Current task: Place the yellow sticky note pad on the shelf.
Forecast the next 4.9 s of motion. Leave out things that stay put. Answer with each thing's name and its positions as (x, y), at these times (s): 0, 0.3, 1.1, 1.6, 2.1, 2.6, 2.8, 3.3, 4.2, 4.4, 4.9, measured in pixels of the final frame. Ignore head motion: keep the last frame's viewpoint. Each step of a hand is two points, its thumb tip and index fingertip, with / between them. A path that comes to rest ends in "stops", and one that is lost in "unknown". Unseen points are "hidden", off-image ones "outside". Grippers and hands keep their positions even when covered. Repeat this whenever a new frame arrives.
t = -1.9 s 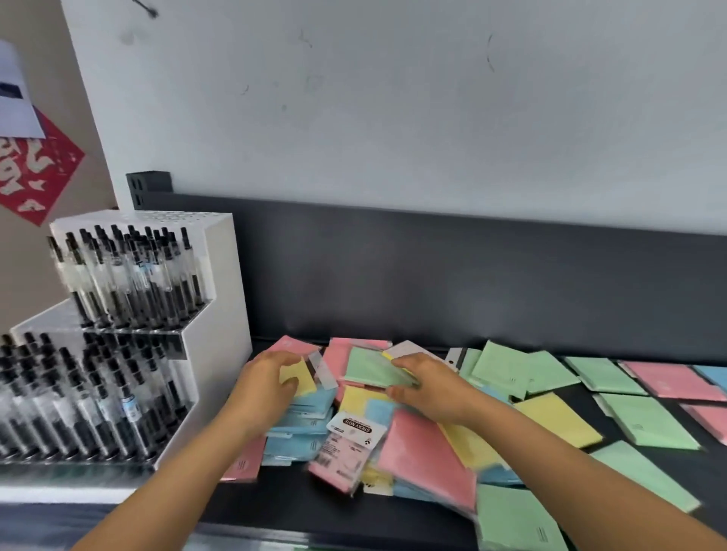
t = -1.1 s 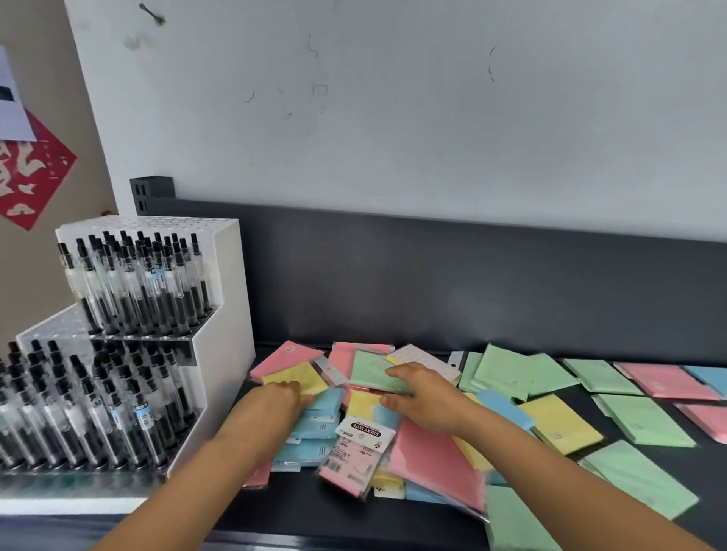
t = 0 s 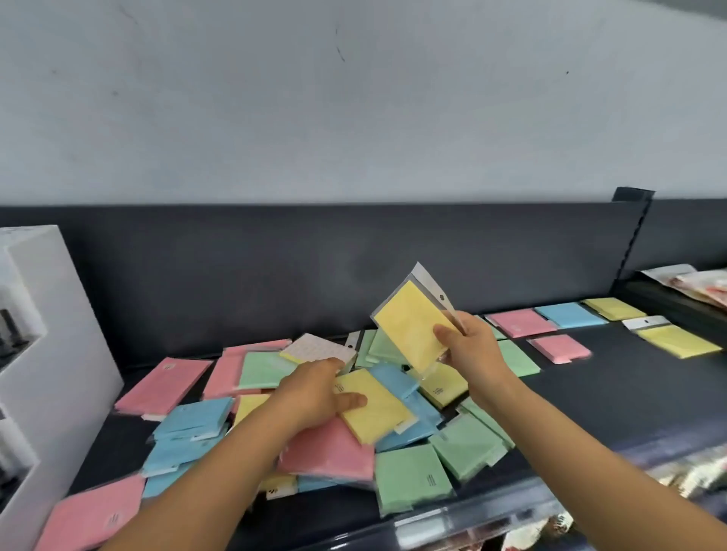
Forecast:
yellow sticky note pad with white hang tab: (413, 324) (418, 324) (477, 321) (550, 341) (684, 351) (691, 336) (677, 332) (669, 342) (664, 331) (664, 331) hidden
yellow sticky note pad: (373, 406) (362, 390) (381, 328) (470, 329) (608, 327) (626, 314) (615, 301) (625, 303) (667, 342) (676, 340) (687, 339)
left hand: (367, 396)/(344, 365) (345, 344)/(346, 352) (347, 299)/(351, 304) (432, 305)/(433, 304) (570, 308)/(563, 308) (593, 302)/(583, 299) (585, 296)/(574, 284) (601, 297)/(589, 281) (659, 327)/(618, 316) (653, 320)/(620, 308) (589, 345)/(573, 333)
right hand: (438, 327)/(426, 319) (442, 326)/(430, 320) (505, 319)/(497, 315) (577, 338)/(567, 328) (700, 334)/(710, 321) (705, 311)/(704, 310) (683, 306)/(683, 306) (696, 321)/(679, 314) (678, 333)/(664, 317) (681, 325)/(666, 307) (634, 338)/(612, 321)

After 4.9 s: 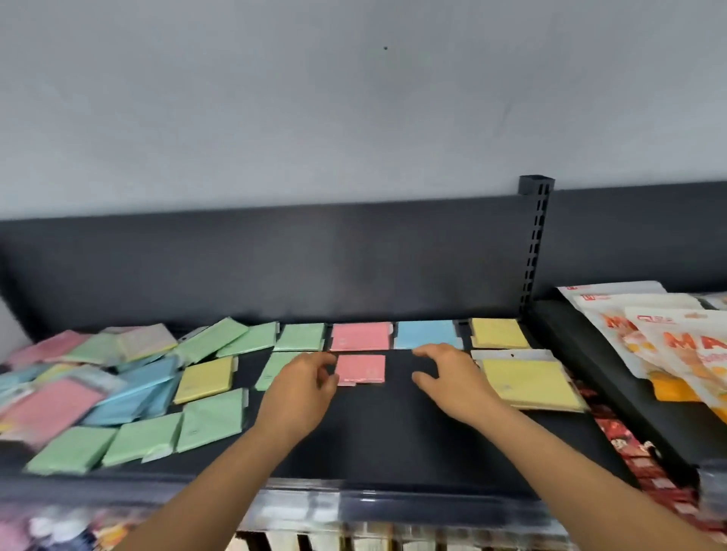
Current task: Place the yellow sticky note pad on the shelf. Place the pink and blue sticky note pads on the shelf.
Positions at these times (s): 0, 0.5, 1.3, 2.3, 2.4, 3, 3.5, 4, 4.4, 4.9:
large pink sticky note pad: (51, 410) (51, 410) (51, 411) (59, 345) (59, 343) (65, 338) (71, 336) (75, 334) (81, 339) (131, 332)
pink sticky note pack with printed label: outside outside hidden (3, 375) outside (46, 374) (28, 373) stops
blue sticky note pad: hidden hidden hidden (18, 400) (18, 400) (18, 400) (38, 399) (42, 360) (24, 347) (53, 331)
left hand: (336, 368)/(337, 352) (221, 380)/(227, 364) (22, 386)/(33, 364) outside outside outside/(21, 367) (38, 418)/(68, 373) (5, 399)/(42, 359) outside/(15, 355) (44, 346)/(63, 326)
right hand: (414, 369)/(414, 344) (315, 372)/(316, 349) (29, 410)/(87, 365) (60, 351)/(50, 337) (60, 348)/(47, 332) (74, 346)/(61, 328) (76, 346)/(67, 328) (82, 343)/(76, 326) (88, 348)/(81, 330) (141, 343)/(126, 323)

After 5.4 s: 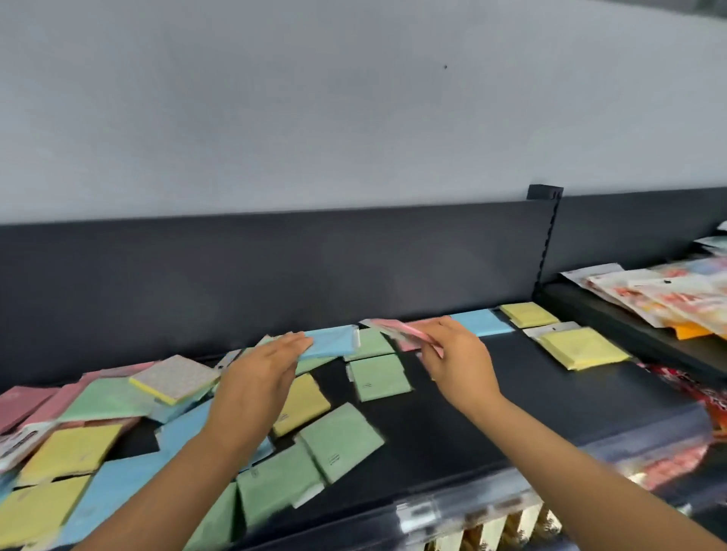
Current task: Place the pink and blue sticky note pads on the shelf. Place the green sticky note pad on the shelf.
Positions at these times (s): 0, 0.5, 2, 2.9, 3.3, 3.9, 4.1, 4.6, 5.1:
large pink sticky note pad: (400, 331) (461, 312) (472, 281) (486, 250) (491, 240) (425, 282) (404, 324) (408, 335) (425, 331)
blue sticky note pad: (328, 342) (420, 317) (447, 297) (516, 322) (487, 309) (477, 321) stops
left hand: (289, 360)/(303, 345) (391, 337)/(401, 320) (426, 313)/(435, 297) (484, 364)/(500, 328) (474, 320)/(488, 300) (400, 332)/(393, 341) (369, 324)/(361, 339) (362, 341)/(355, 355) (291, 376)/(289, 377)
right hand: (426, 344)/(406, 329) (501, 311)/(468, 296) (506, 280)/(505, 285) (522, 250)/(513, 254) (525, 242)/(515, 242) (461, 286)/(452, 282) (445, 319)/(422, 308) (432, 332)/(429, 334) (355, 345)/(343, 332)

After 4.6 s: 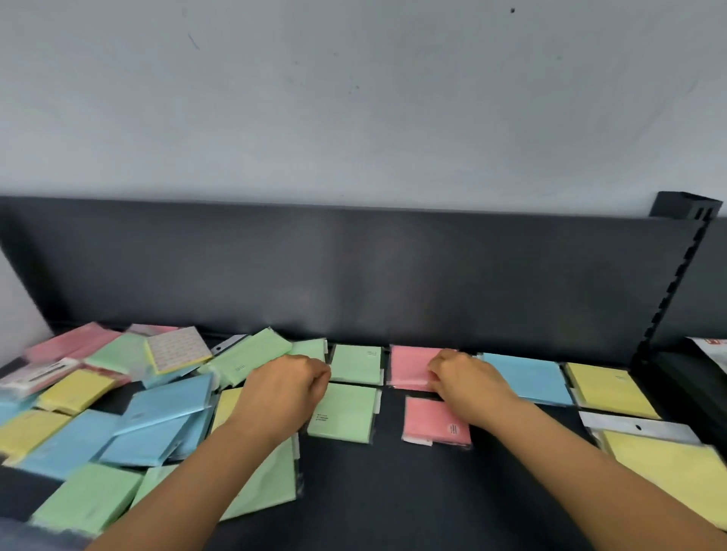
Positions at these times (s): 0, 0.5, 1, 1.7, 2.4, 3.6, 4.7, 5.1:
pink sticky note pack with printed label: (38, 376) (38, 376) (38, 376) (58, 377) (43, 376) stops
green sticky note pad with white hang tab: (120, 353) (120, 353) (120, 353) (112, 349) (83, 330) (294, 356) (242, 301) (190, 293)
green sticky note pad: (248, 356) (248, 356) (248, 356) (248, 356) (248, 356) (258, 349) (209, 294) (190, 296)
left hand: (321, 367)/(309, 381) (221, 388)/(230, 385) (37, 403)/(50, 385) (27, 394)/(51, 381) (10, 389)/(49, 370) (254, 374)/(254, 345) (203, 333)/(192, 265) (189, 339)/(180, 264)
right hand: (436, 375)/(436, 374) (309, 370)/(311, 349) (126, 390)/(144, 371) (96, 365)/(132, 349) (95, 326)/(93, 348) (317, 331)/(301, 345) (248, 297)/(230, 306) (179, 302)/(184, 293)

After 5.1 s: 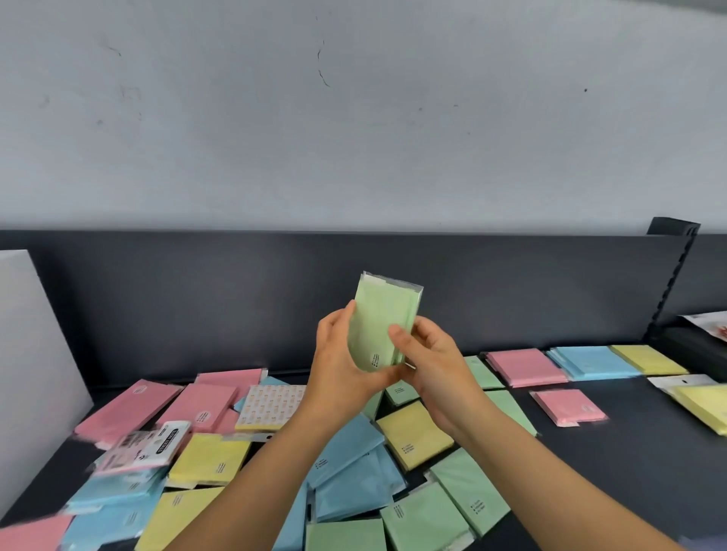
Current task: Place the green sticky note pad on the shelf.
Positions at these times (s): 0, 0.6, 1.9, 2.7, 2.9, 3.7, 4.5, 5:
green sticky note pad with white hang tab: (389, 322) (473, 330) (547, 425) (550, 337) (551, 314) (514, 391) (523, 421) (523, 421)
green sticky note pad: (381, 325) (475, 333) (539, 425) (545, 337) (547, 314) (510, 391) (523, 419) (523, 419)
green sticky note pad: (511, 411) (511, 411) (511, 411) (514, 402) (494, 336) (476, 368) stops
green sticky note pad: (402, 392) (402, 392) (402, 392) (402, 392) (402, 392) (402, 392) (422, 375) (425, 350)
left hand: (407, 366)/(356, 295) (433, 366)/(423, 326) (492, 449)/(454, 421) (488, 412)/(475, 412) (484, 349)/(476, 329) (412, 370)/(408, 364) (431, 394)/(404, 374) (416, 341)/(406, 347)
right hand: (391, 331)/(382, 322) (487, 348)/(480, 330) (556, 415)/(517, 397) (565, 342)/(535, 322) (565, 318)/(541, 300) (543, 414)/(513, 391) (494, 389)/(471, 372) (500, 357)/(479, 344)

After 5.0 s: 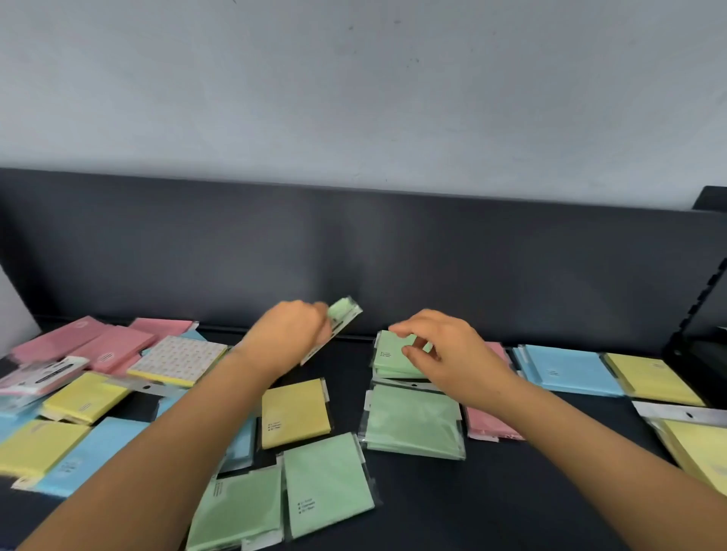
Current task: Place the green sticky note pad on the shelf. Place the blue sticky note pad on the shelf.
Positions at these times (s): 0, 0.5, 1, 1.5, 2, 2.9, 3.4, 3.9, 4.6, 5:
green sticky note pad: (334, 324) (411, 355) (416, 418) (415, 419) (415, 419) hidden hidden hidden hidden hidden
green sticky note pad with white hang tab: (268, 354) (268, 354) (268, 354) (268, 354) (282, 337) (408, 410) stops
green sticky note pad: (327, 483) (327, 483) (327, 483) (327, 483) (327, 483) (327, 483) (315, 483) (306, 478) (341, 348) (375, 316)
green sticky note pad: (237, 508) (237, 508) (237, 508) (237, 508) (237, 508) (237, 508) (252, 497) (279, 477) (241, 376) (269, 351)
left hand: (323, 313)/(314, 318) (403, 353)/(405, 338) (393, 446)/(394, 381) (309, 376)/(294, 348) (273, 354)/(269, 348) (347, 406)/(343, 367) outside/(238, 468) (232, 521)/(242, 469) (189, 394)/(213, 379) (234, 355)/(256, 324)
right hand: (402, 343)/(383, 324) (440, 350)/(428, 345) (473, 412)/(437, 416) (426, 373)/(392, 376) (413, 367)/(380, 366) (429, 356)/(401, 344) (325, 527)/(299, 454) (312, 517)/(310, 503) (359, 364)/(335, 354) (411, 338)/(384, 302)

